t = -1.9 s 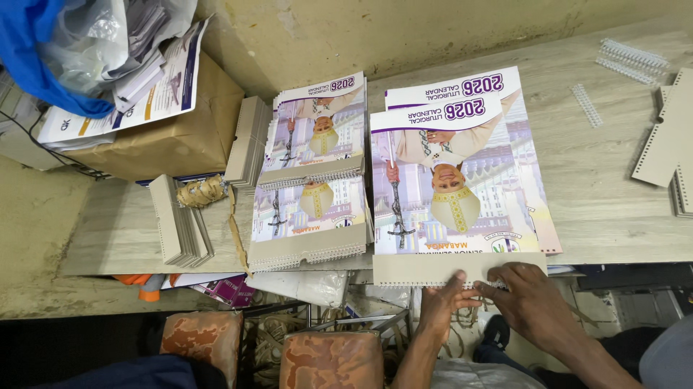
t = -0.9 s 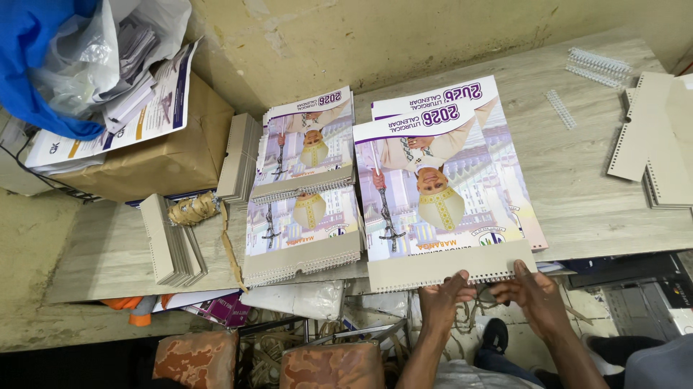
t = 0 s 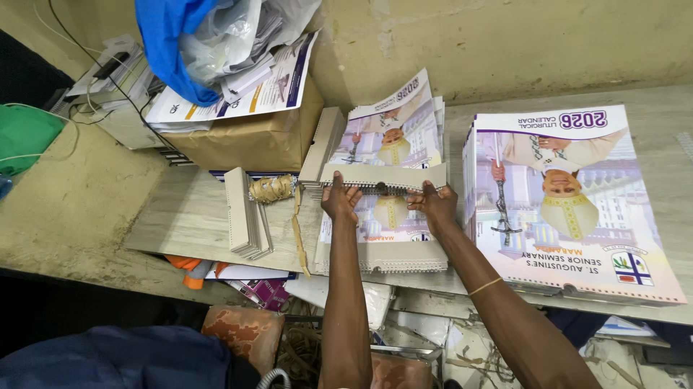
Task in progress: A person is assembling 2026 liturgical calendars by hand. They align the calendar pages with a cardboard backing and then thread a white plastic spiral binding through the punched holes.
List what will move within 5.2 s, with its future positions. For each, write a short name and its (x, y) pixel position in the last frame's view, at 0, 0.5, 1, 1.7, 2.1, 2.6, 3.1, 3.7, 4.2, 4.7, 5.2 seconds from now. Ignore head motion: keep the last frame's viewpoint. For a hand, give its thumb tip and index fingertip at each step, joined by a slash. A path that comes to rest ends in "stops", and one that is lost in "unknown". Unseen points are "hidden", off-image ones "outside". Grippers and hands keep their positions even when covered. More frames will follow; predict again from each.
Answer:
2026 calendar page set: (563, 194) (563, 194) (563, 194) (558, 189) (559, 188) (555, 188) (560, 188) (565, 191) (595, 127) (609, 155) (580, 163)
left hand: (337, 171)/(338, 186) (407, 177)/(393, 190) (528, 288)/(518, 273) (509, 260)/(537, 253) (535, 267)/(532, 265) (526, 255)/(514, 263) (541, 262)/(505, 261) (565, 293)/(530, 263) (519, 160)/(519, 162) (538, 191)/(515, 182) (521, 221)/(507, 218)
right hand: (425, 180)/(426, 186) (434, 195)/(436, 194) (526, 350)/(509, 344) (571, 300)/(563, 279) (571, 255)/(577, 250) (581, 289)/(585, 291) (571, 286)/(568, 273) (635, 184)/(628, 197) outside/(687, 177) outside (660, 219)/(649, 219)

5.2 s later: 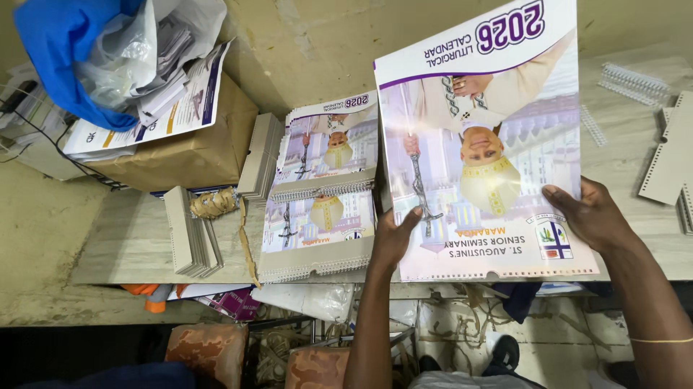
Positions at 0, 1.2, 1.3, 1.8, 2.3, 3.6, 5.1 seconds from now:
2026 calendar page set: (483, 149) (492, 152) (489, 144) (483, 150) (464, 204) (463, 202) (457, 204)
punched grey cardboard strip: (668, 149) (668, 149) (668, 149) (668, 149) (674, 148) hidden (481, 276)
left hand: (422, 216)/(419, 211) (419, 200)/(407, 193) (419, 213)/(414, 208) (426, 255)/(405, 273) (419, 298)/(424, 309) (411, 294)/(416, 305) (392, 293)/(403, 297)
right hand: (549, 196)/(544, 196) (567, 189)/(574, 219) (536, 205)/(546, 230) (550, 194)/(542, 190) (627, 214)/(649, 177) unknown

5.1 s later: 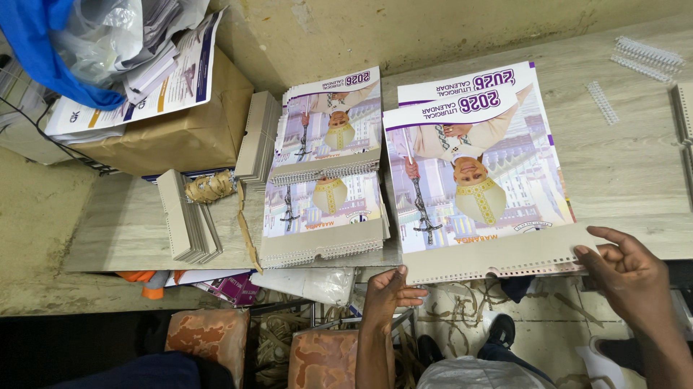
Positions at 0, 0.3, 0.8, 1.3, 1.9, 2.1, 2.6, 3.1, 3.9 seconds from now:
punched grey cardboard strip: (496, 255) (498, 250) (491, 249) (489, 250) (494, 249) (494, 248) (495, 252) (478, 263) (486, 254)
white plastic spiral binding: (602, 103) (602, 103) (601, 94) (581, 136) (574, 138) (583, 128) (579, 159) (505, 240) (446, 282)
white plastic spiral binding: hidden hidden hidden (571, 147) (569, 168) stops
white plastic spiral binding: hidden hidden hidden (564, 134) (567, 138) (574, 147) stops
left hand: (406, 273)/(415, 278) (410, 273)/(407, 288) (407, 274)/(411, 277) (404, 276)/(408, 278) (408, 275)/(412, 276) (409, 275)/(413, 278) (412, 275)/(414, 284) (411, 277)/(415, 273) (423, 289)/(422, 280)
right hand: (582, 258)/(587, 239) (584, 253)/(588, 236) (598, 105)/(613, 106) (595, 143)/(615, 133) (589, 134)/(583, 131) (591, 136)/(595, 132) (591, 196)/(573, 172) (507, 262)/(490, 238) (453, 304)/(430, 293)

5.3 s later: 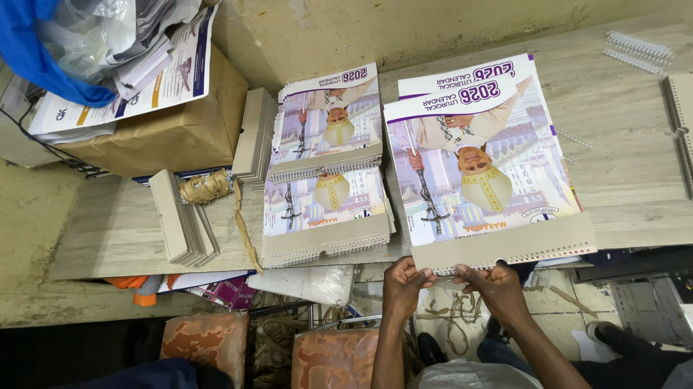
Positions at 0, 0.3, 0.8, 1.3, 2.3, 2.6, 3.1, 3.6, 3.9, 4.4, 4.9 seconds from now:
2026 calendar page set: (479, 173) (480, 172) (480, 170) (481, 167) (481, 170) (479, 171) (477, 171) (474, 173) (475, 170) (444, 170) (321, 122)
punched grey cardboard strip: (504, 244) (507, 247) (509, 244) (508, 248) (502, 249) (501, 251) (494, 247) (491, 248) (492, 245) (450, 249) (316, 159)
white plastic spiral binding: (457, 270) (456, 270) (459, 269) (459, 271) (454, 271) (451, 273) (451, 268) (445, 270) (446, 267) (398, 265) (288, 175)
white plastic spiral binding: (570, 160) (570, 160) (570, 160) (562, 152) (532, 265) (542, 263) (543, 257) (536, 256) (539, 254) (499, 269) (343, 166)
left hand: (431, 274)/(428, 269) (432, 272)/(432, 272) (446, 270)/(427, 264) (451, 267)/(460, 279) (507, 258)/(517, 275) (519, 269)/(517, 278) (517, 267)/(520, 272) (521, 263)/(521, 272) (506, 262)/(505, 270) (386, 255)/(386, 279) (274, 156)/(277, 171)
right hand: (460, 273)/(480, 286) (479, 270)/(489, 278) (486, 255)/(478, 281) (562, 138)/(560, 140) (535, 270)/(529, 268) (529, 271)/(555, 268) (538, 260)/(534, 275) (565, 248)/(572, 260) (560, 253)/(542, 265) (512, 263)/(493, 300) (348, 151)/(356, 162)

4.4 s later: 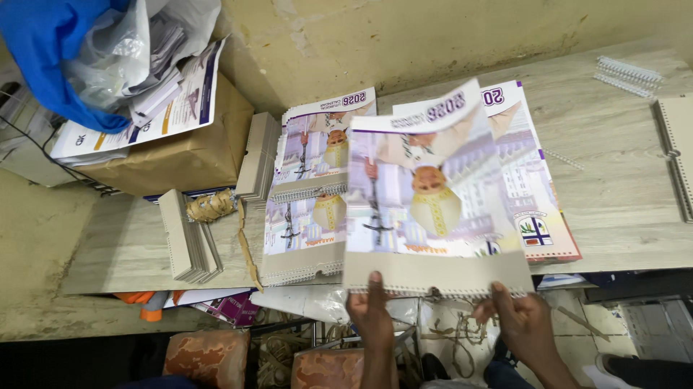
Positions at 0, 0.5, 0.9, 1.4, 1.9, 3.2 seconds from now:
2026 calendar page set: (431, 197) (316, 150) (323, 147) stops
punched grey cardboard strip: (437, 273) (310, 185) (319, 186) stops
white plastic spiral binding: (388, 289) (284, 200) (293, 198) stops
white plastic spiral binding: (484, 294) (335, 192) (347, 189) stops
left hand: (373, 280)/(374, 303) (270, 183)/(273, 197) (338, 194)/(317, 184) (469, 266)/(472, 258) (466, 258)/(473, 247) (461, 262)/(468, 238)
right hand: (494, 289)/(477, 326) (338, 179)/(346, 189) (368, 214)/(368, 215) (464, 317)/(454, 313) (482, 297)/(469, 289) (472, 253)/(478, 252)

